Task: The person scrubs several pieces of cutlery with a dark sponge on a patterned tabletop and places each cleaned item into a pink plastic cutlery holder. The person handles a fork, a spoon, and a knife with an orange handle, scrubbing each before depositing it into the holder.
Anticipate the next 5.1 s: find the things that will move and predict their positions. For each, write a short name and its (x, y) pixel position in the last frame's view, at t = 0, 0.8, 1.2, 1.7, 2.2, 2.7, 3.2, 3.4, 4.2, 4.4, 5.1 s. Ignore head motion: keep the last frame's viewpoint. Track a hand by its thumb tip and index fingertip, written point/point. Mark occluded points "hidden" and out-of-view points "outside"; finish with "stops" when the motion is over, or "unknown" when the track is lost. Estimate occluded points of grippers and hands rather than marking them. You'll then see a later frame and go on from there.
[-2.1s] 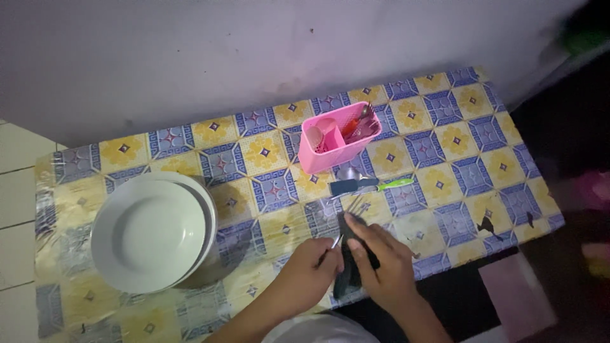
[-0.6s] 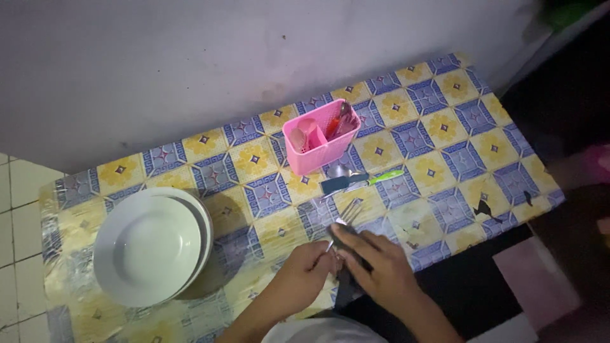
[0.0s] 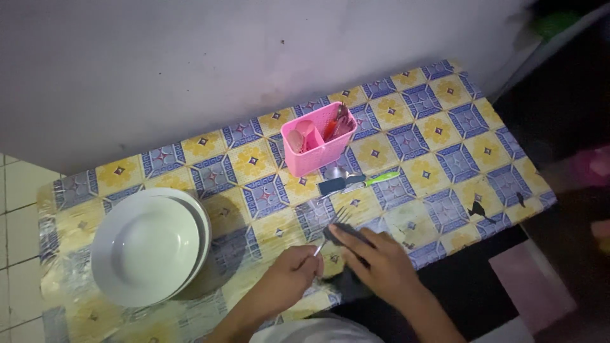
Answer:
metal fork: (323, 243) (335, 246) (336, 250) (336, 247) (331, 239) (335, 240) (332, 237) (337, 239) (332, 251) (329, 254) (347, 246)
dark scrubbing cloth: (351, 252) (366, 250) (364, 265) (372, 245) (355, 256) (378, 251) (369, 268) (354, 258) (357, 276) (364, 274) (380, 266)
left hand: (316, 261)/(316, 278) (327, 266)/(329, 280) (332, 263)/(330, 282) (334, 262)/(334, 276) (325, 258)/(325, 274) (332, 259)/(329, 271) (324, 251)/(331, 245) (327, 261)/(334, 261) (322, 272)/(331, 276) (325, 273)/(332, 277) (337, 269)/(347, 271)
right hand: (343, 254)/(331, 227) (362, 253)/(346, 226) (359, 257)/(345, 233) (371, 245)/(358, 215) (351, 251)/(340, 220) (380, 234)/(380, 208) (373, 255)/(377, 229) (355, 266)/(344, 233) (355, 280)/(337, 245) (363, 265)/(353, 231) (374, 260)/(358, 232)

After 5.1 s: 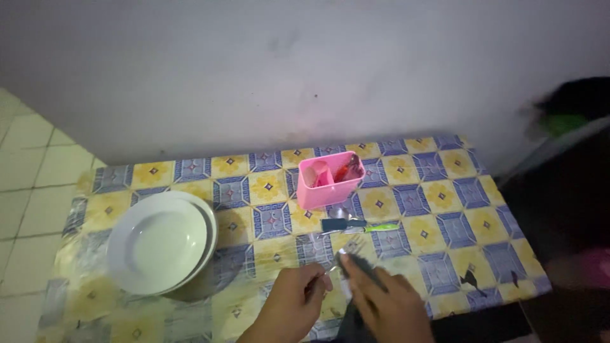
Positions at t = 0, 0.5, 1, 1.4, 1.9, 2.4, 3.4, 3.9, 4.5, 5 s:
metal fork: (332, 269) (339, 255) (337, 257) (330, 254) (328, 250) stops
dark scrubbing cloth: (358, 293) (379, 264) (366, 269) (354, 266) (366, 253) (353, 253) (366, 255) (368, 262) (358, 262) (358, 263)
left hand: (319, 289)/(328, 292) (339, 265)/(344, 274) (333, 276)/(338, 276) (320, 274)/(326, 276) (322, 268)/(323, 274) (322, 263)/(319, 272) (329, 264)/(329, 276) (336, 265)/(338, 268) (331, 262)/(327, 274) (329, 265)/(329, 271)
right hand: (354, 288)/(344, 258) (373, 260)/(361, 231) (361, 268)/(348, 236) (351, 270)/(334, 242) (364, 234)/(356, 211) (351, 256)/(340, 232) (364, 240)/(354, 213) (368, 244)/(357, 218) (361, 248)/(352, 222) (347, 253)/(336, 233)

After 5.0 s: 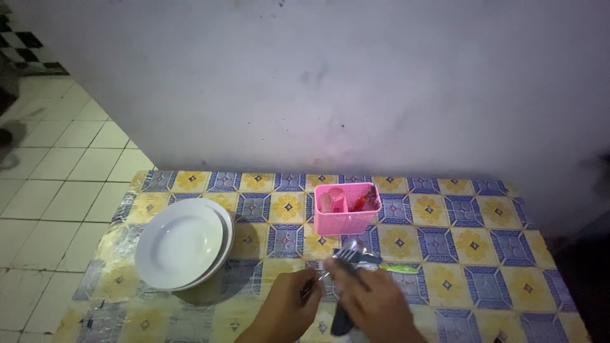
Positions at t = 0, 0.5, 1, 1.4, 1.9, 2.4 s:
right hand: (337, 283)/(329, 260) (358, 275)/(352, 249) (350, 291)/(345, 262) (340, 287)/(334, 258) (336, 301)/(326, 267) (346, 307)/(340, 276)

